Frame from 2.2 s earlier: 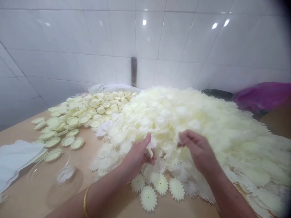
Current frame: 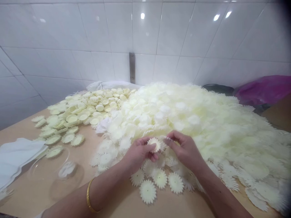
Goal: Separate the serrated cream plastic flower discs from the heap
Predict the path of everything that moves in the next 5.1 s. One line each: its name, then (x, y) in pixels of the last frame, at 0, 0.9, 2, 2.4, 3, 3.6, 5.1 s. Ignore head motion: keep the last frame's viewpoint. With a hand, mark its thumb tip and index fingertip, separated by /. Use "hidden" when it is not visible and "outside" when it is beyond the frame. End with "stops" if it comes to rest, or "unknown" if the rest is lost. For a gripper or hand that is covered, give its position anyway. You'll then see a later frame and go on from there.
left hand: (159, 145)/(161, 142) (157, 139)/(159, 148) (156, 140)/(159, 146) (159, 144)/(161, 145) (158, 148)/(160, 141) (154, 148)/(157, 134) (154, 146)/(157, 143)
right hand: (166, 138)/(167, 144) (158, 149)/(157, 153) (159, 151)/(155, 154) (161, 150)/(157, 153) (161, 146)/(160, 150) (162, 144)/(160, 147) (162, 139)/(163, 142)

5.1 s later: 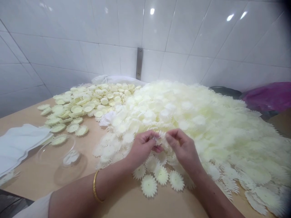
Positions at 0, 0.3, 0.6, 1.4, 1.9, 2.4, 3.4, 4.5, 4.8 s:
stack of serrated cream flower discs: (158, 140) (160, 141) (154, 139) (159, 141) (158, 142) (157, 141) (156, 142) (158, 145) (159, 146)
serrated cream flower disc: (163, 139) (166, 139) (198, 125) hidden hidden hidden hidden hidden hidden
left hand: (158, 142)/(161, 139) (159, 144)/(160, 144) (157, 140)/(157, 141) (159, 143)/(164, 142) (157, 142)/(159, 143) (160, 137)/(160, 143) (161, 139)/(159, 139) (159, 133)/(158, 143) (163, 138)/(161, 145)
right hand: (168, 135)/(167, 139) (170, 133)/(172, 144) (200, 124)/(195, 134) (168, 136)/(167, 142) (196, 124)/(192, 132) (175, 140)/(166, 134) (179, 131)/(182, 130) (165, 147)/(162, 152) (166, 147)/(161, 151)

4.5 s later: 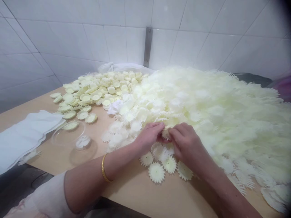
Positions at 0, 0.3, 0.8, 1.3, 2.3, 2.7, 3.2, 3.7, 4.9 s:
stack of serrated cream flower discs: (166, 134) (168, 135) (169, 130) (168, 128) (163, 131) (166, 131) (165, 134) (170, 131) (164, 132)
left hand: (169, 122)/(167, 132) (173, 127)/(170, 134) (173, 130)/(173, 132) (170, 130)/(171, 129) (170, 130)/(170, 128) (166, 124)/(171, 129) (166, 124)/(170, 131) (177, 138)/(179, 135) (175, 133)/(174, 130)
right hand: (175, 136)/(170, 141) (175, 137)/(170, 140) (176, 130)/(176, 136) (175, 128)/(175, 133) (208, 115)/(211, 115) (179, 129)/(175, 130) (173, 136)/(169, 141) (175, 132)/(176, 137) (178, 127)/(177, 132)

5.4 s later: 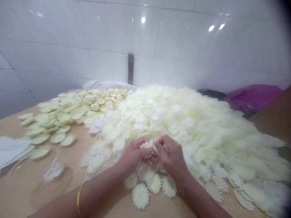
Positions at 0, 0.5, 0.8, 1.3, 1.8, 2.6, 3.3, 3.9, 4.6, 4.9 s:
left hand: (156, 149)/(155, 147) (148, 138)/(153, 142) (147, 137)/(156, 143) (152, 143)/(151, 147) (156, 154)/(155, 144) (155, 148)/(154, 146) (147, 137)/(155, 147) (154, 147)/(155, 149) (152, 151)/(156, 145) (153, 151)/(153, 144)
right hand: (158, 142)/(158, 150) (178, 133)/(176, 125) (155, 151)/(151, 152) (154, 152)/(150, 158) (156, 148)/(156, 153) (159, 142)/(160, 150) (153, 154)/(151, 157) (155, 152)/(151, 157) (156, 145)/(157, 151) (155, 145)/(154, 151)

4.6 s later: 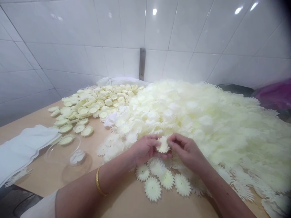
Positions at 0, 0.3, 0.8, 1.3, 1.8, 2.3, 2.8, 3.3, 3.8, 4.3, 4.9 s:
stack of serrated cream flower discs: (163, 145) (160, 145) (161, 140) (164, 139) (161, 142) (162, 147) (160, 147) (161, 146) stops
serrated cream flower disc: hidden hidden hidden hidden hidden hidden (166, 140) (169, 140) (174, 143) hidden hidden
left hand: (164, 146)/(168, 141) (165, 147)/(165, 140) (165, 142)/(166, 135) (166, 138)/(172, 141) (165, 140)/(166, 141) (169, 142)/(170, 147) (168, 143)/(164, 147) (168, 143)/(167, 144) (165, 142)/(161, 146) (163, 146)/(165, 134) (163, 135)/(167, 138)
right hand: (168, 141)/(169, 147) (167, 141)/(166, 147) (176, 134)/(177, 144) (172, 140)/(168, 142) (172, 143)/(164, 138) (170, 141)/(165, 141) (170, 139)/(167, 141) (169, 139)/(178, 148) (175, 133)/(188, 147) (183, 134)/(182, 133) (168, 147)/(164, 152)

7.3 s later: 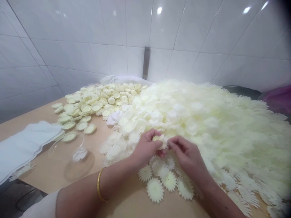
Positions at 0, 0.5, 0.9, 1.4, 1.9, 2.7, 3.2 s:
stack of serrated cream flower discs: (160, 142) (160, 141) (162, 142) (162, 141) (164, 143) (162, 142) (167, 140)
serrated cream flower disc: hidden hidden hidden hidden hidden (167, 141) (179, 137)
left hand: (164, 145)/(163, 137) (163, 144)/(161, 136) (165, 147)/(164, 137) (164, 146)/(162, 135) (171, 145)/(167, 139) (168, 143)/(166, 138) (167, 143)/(170, 130)
right hand: (169, 142)/(169, 148) (171, 142)/(171, 145) (172, 141)/(171, 146) (192, 129)/(197, 130) (172, 142)/(171, 147) (170, 141)/(166, 146) (186, 134)/(185, 142)

